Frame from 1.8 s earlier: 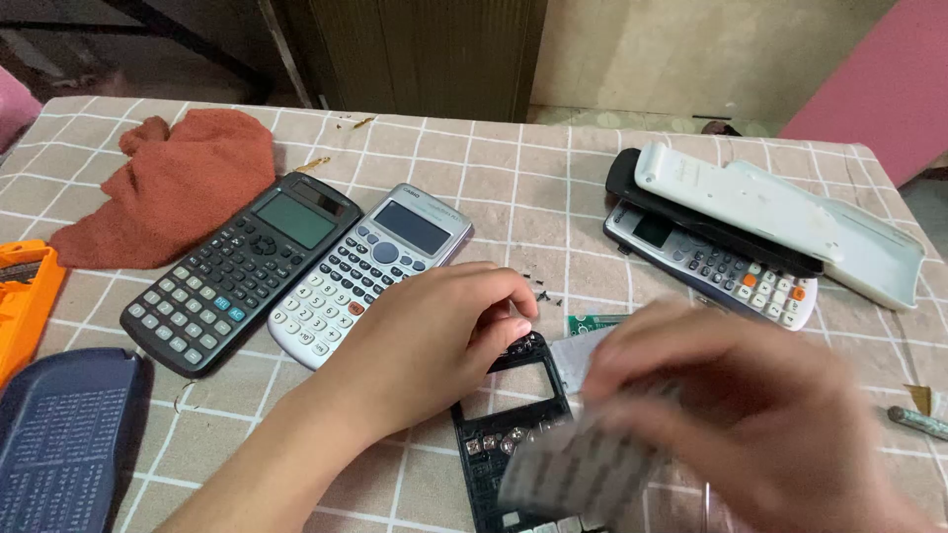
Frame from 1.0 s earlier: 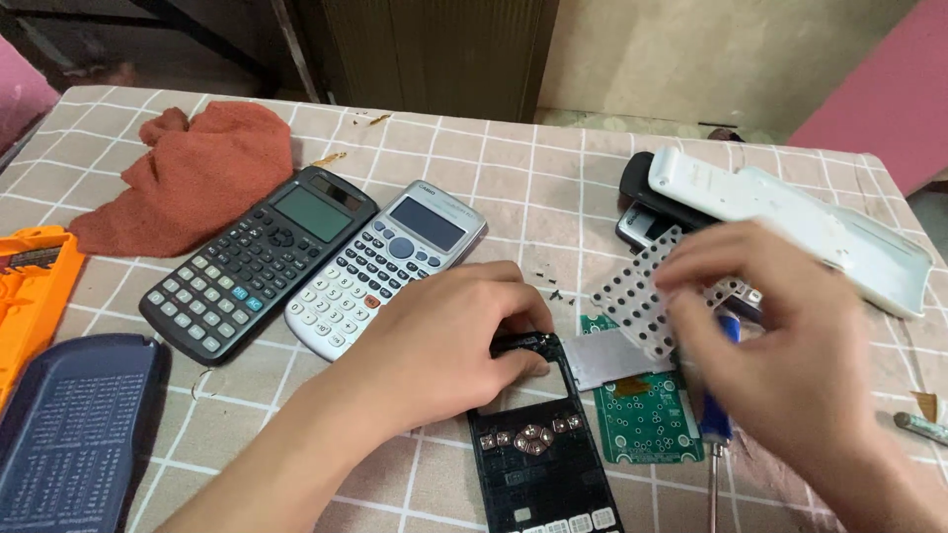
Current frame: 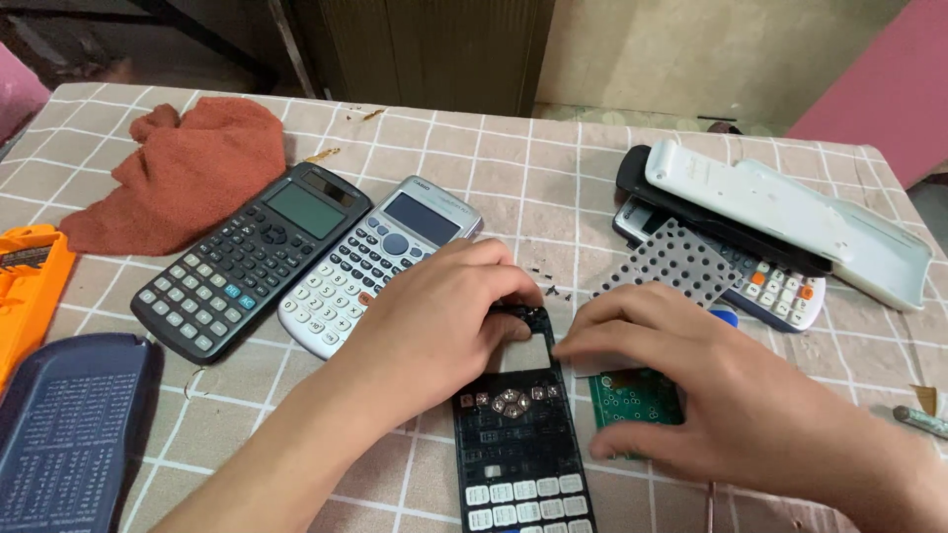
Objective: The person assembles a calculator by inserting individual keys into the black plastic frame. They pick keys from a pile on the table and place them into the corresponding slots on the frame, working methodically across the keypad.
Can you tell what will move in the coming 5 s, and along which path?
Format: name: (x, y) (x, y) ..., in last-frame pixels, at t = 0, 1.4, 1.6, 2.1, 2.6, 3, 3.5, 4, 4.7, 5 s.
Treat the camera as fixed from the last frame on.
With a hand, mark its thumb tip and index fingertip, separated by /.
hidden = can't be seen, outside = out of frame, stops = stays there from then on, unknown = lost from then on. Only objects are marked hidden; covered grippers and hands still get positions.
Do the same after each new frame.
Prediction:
black plastic calculator frame: (518, 432) (519, 431) (518, 431) (521, 430) (521, 415) (535, 419) (533, 416) (529, 419) (547, 372) (550, 369)
green circuit board with display: (640, 397) (673, 409) (664, 396) stops
black AAA battery: hidden (515, 317) (502, 320) (514, 315) (491, 293) (489, 296) (471, 294) hidden hidden hidden
pile of calculator keys: (524, 497) (525, 499) (526, 500) (522, 497) (538, 483) (552, 488) (565, 477) (561, 485) (584, 406) (586, 403)
left hand: (526, 327)/(532, 312) (505, 318)/(504, 303) (501, 357)/(497, 323) (510, 337)/(513, 318) (506, 309)/(507, 296) (506, 307)/(511, 303) (488, 302)/(498, 302) (491, 283)/(503, 260) (504, 219)/(441, 289) (500, 213)/(436, 291)
right hand: (583, 451)/(556, 364) (599, 433)/(595, 406) (584, 394)/(573, 366) (566, 412)/(548, 373) (596, 358)/(559, 319) (596, 363)/(550, 329) (568, 523)/(507, 336) outside/(484, 373) (608, 433)/(516, 322) (606, 389)/(524, 320)

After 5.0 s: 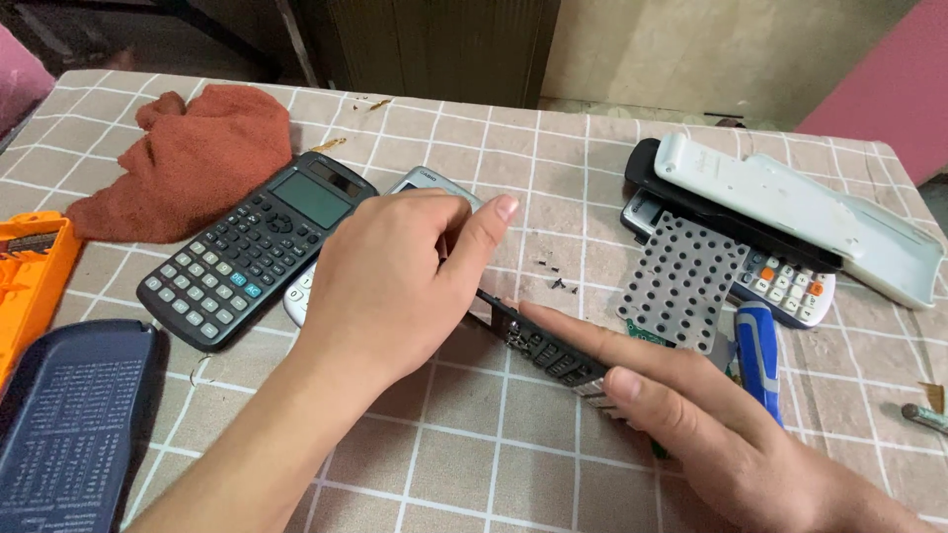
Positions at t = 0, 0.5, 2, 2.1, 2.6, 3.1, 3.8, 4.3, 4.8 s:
black plastic calculator frame: (557, 358) (561, 364) (568, 372) (568, 373) (565, 381) (536, 434) (525, 451) (503, 472) (491, 473)
pile of calculator keys: (595, 391) (600, 393) (593, 396) (593, 397) (589, 401) (579, 418) (579, 418) (579, 418) (560, 416)
left hand: (508, 202)/(442, 280) (534, 231)/(505, 306) (542, 250)/(469, 313) (543, 249)/(470, 313) (541, 253)/(479, 320) (557, 287)/(500, 338) (562, 276)/(505, 327) (578, 282)/(546, 328) (577, 277)/(548, 327)
right hand: (615, 378)/(532, 309) (617, 365)/(520, 319) (624, 371)/(545, 337) (621, 369)/(540, 338) (620, 368)/(537, 335) (609, 368)/(529, 338) (591, 388)/(525, 333) (606, 366)/(566, 330) (611, 481)/(577, 427)

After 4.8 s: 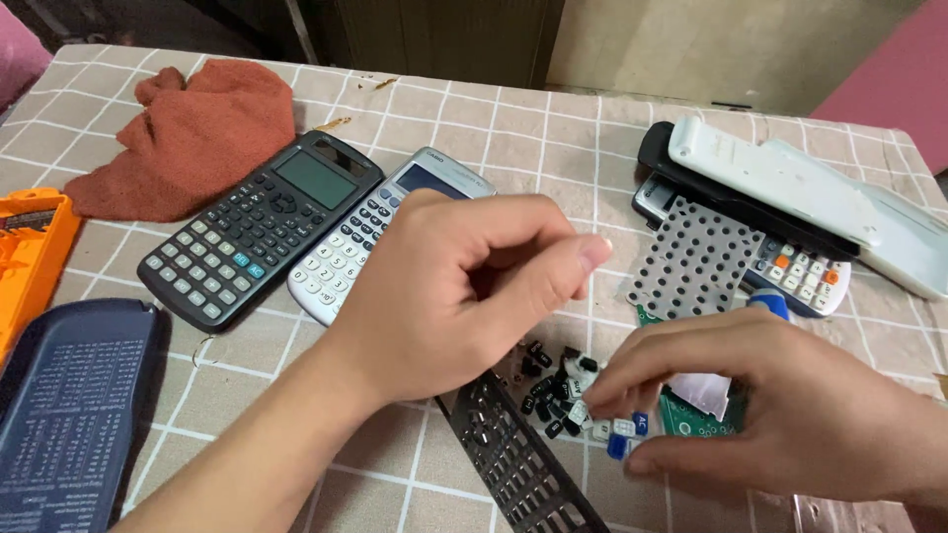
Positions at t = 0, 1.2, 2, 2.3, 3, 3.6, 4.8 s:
black plastic calculator frame: (507, 456) (493, 447) (526, 446) (609, 373) (664, 281) (712, 375) (750, 394)
pile of calculator keys: (575, 400) (555, 381) (566, 389) stops
left hand: (599, 254)/(566, 308) (582, 229)/(571, 292) (602, 247)/(547, 312) (563, 194)/(555, 264) (550, 197)/(547, 185) (608, 326)/(598, 270) (592, 334)/(663, 312)
right hand: (624, 467)/(590, 412) (548, 473)/(507, 408) (584, 451)/(548, 415) (665, 336)/(621, 333) (777, 219)/(703, 253) (703, 299)/(629, 267) (663, 324)/(639, 259)

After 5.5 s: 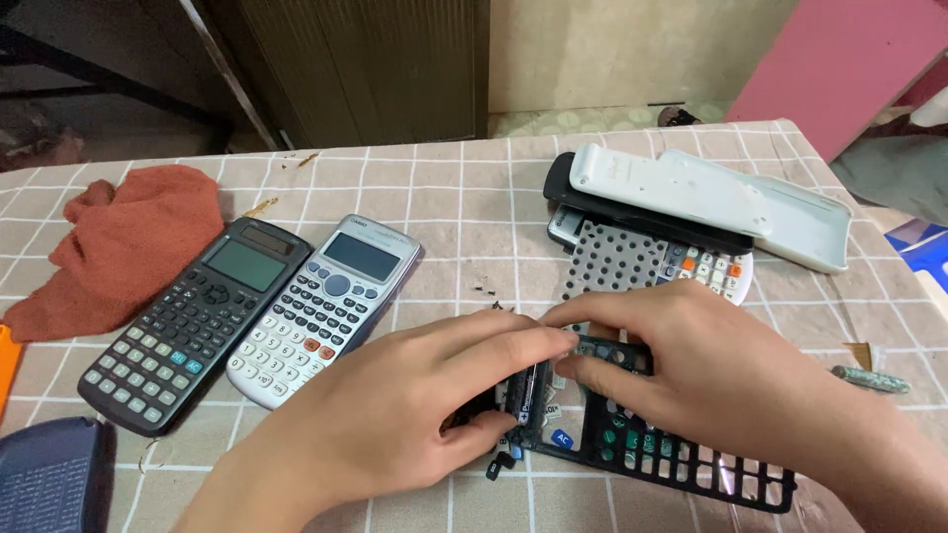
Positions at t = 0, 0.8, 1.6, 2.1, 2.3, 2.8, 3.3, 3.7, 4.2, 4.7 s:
black plastic calculator frame: (644, 426) (649, 434) (647, 436) (646, 432) (650, 432) (650, 432) (653, 430) (648, 431) (646, 423) (646, 405)
black AAA battery: (527, 394) (527, 411) (526, 411) (525, 411) (527, 408) (529, 404) (530, 400) (530, 402) (532, 371) (475, 461)
left hand: (500, 423)/(563, 341) (504, 435)/(579, 349) (497, 431)/(580, 339) (484, 444)/(568, 327) (489, 438)/(573, 317) (486, 430)/(596, 314) (489, 436)/(570, 299) (502, 431)/(558, 300) (511, 413)/(512, 420) (510, 358)/(523, 318)
right hand: (560, 364)/(540, 339) (581, 366)/(550, 363) (584, 364)/(552, 366) (564, 367)/(555, 364) (566, 361)/(579, 366) (585, 364)/(601, 376) (564, 368)/(568, 359) (563, 371)/(539, 336) (563, 365)/(546, 341) (565, 337)/(557, 322)

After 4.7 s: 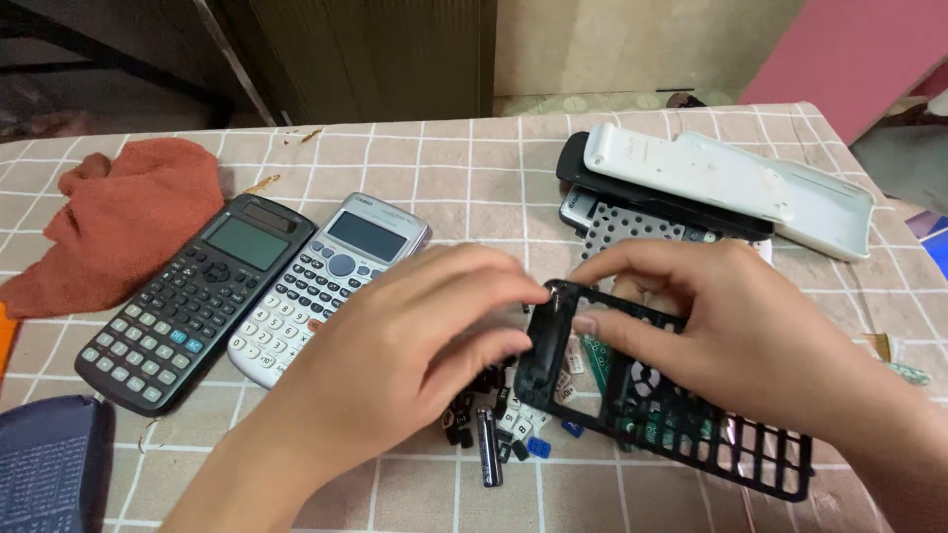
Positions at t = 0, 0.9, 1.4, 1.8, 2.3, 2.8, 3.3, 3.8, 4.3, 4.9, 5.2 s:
black plastic calculator frame: (662, 392) (652, 335) (635, 333) (631, 333) (609, 346) (583, 368) (603, 358) (599, 360) (579, 384) (542, 378) (543, 372)
black AAA battery: (489, 447) (502, 460) (452, 285) (438, 302) (431, 311) (421, 322) stops
small silver key: hidden hidden hidden hidden hidden hidden hidden hidden (504, 331) (553, 352) (552, 346)
left hand: (527, 341)/(540, 300) (514, 498)/(501, 471) (444, 297)/(464, 279) (433, 312)/(459, 304) (482, 293)/(503, 225) (500, 309)/(508, 226) (428, 381)/(450, 387) (435, 372)/(433, 377) (502, 332)/(525, 328) (547, 348)/(561, 347) (546, 338)/(551, 337)
right hand: (579, 321)/(570, 306) (619, 244)/(617, 219) (610, 246)/(603, 213) (611, 245)/(605, 210) (605, 254)/(598, 219) (590, 275)/(561, 256) (602, 248)/(597, 271) (593, 256)/(583, 268) (574, 283)/(544, 277) (569, 305)/(546, 288) (573, 307)/(550, 288)

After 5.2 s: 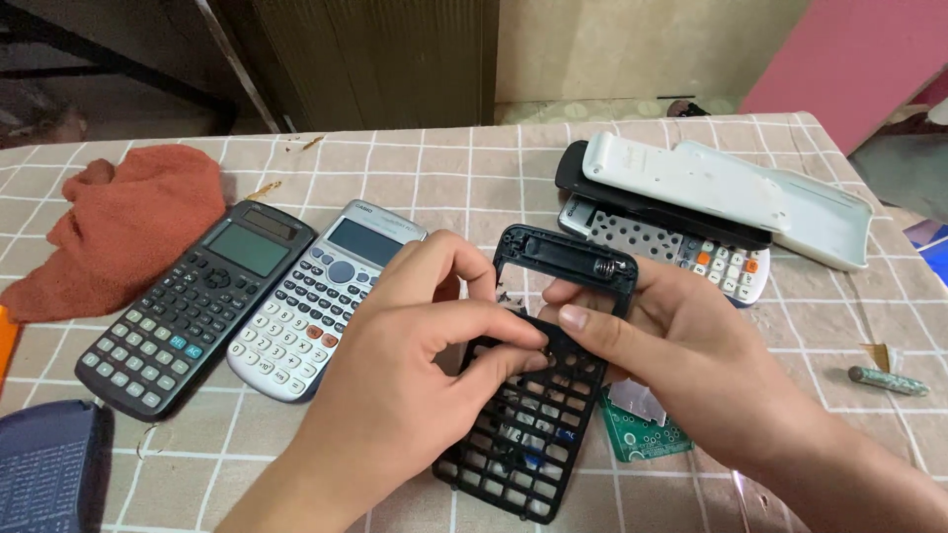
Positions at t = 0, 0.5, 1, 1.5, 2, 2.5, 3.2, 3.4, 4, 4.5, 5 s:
black plastic calculator frame: (539, 379) (544, 374) (542, 391) (529, 373) (576, 336) (586, 330) (580, 350) (579, 354) (574, 366) stops
small silver key: (547, 354) (537, 349) (534, 359) (536, 360) (567, 317) (576, 307) (566, 318) (564, 318) (557, 328) stops
small silver key: hidden hidden hidden hidden hidden hidden (475, 332) (476, 314) (499, 323) (508, 346) (524, 360)
left hand: (541, 347)/(546, 345) (526, 346)/(525, 349) (542, 362)/(514, 348) (522, 348)/(484, 325) (512, 352)/(485, 293) (430, 380)/(475, 340) (459, 345)/(471, 319) (471, 327)/(468, 310) (511, 334)/(473, 280) (509, 359)/(504, 288) (520, 372)/(529, 296)
right hand: (569, 315)/(546, 295) (567, 318)/(547, 294) (559, 334)/(538, 315) (556, 363)/(532, 305) (576, 315)/(575, 290) (580, 300)/(587, 280) (572, 309)/(571, 290) (573, 311)/(566, 291) (569, 318)/(559, 300) (566, 324)/(553, 302) (564, 324)/(553, 304)

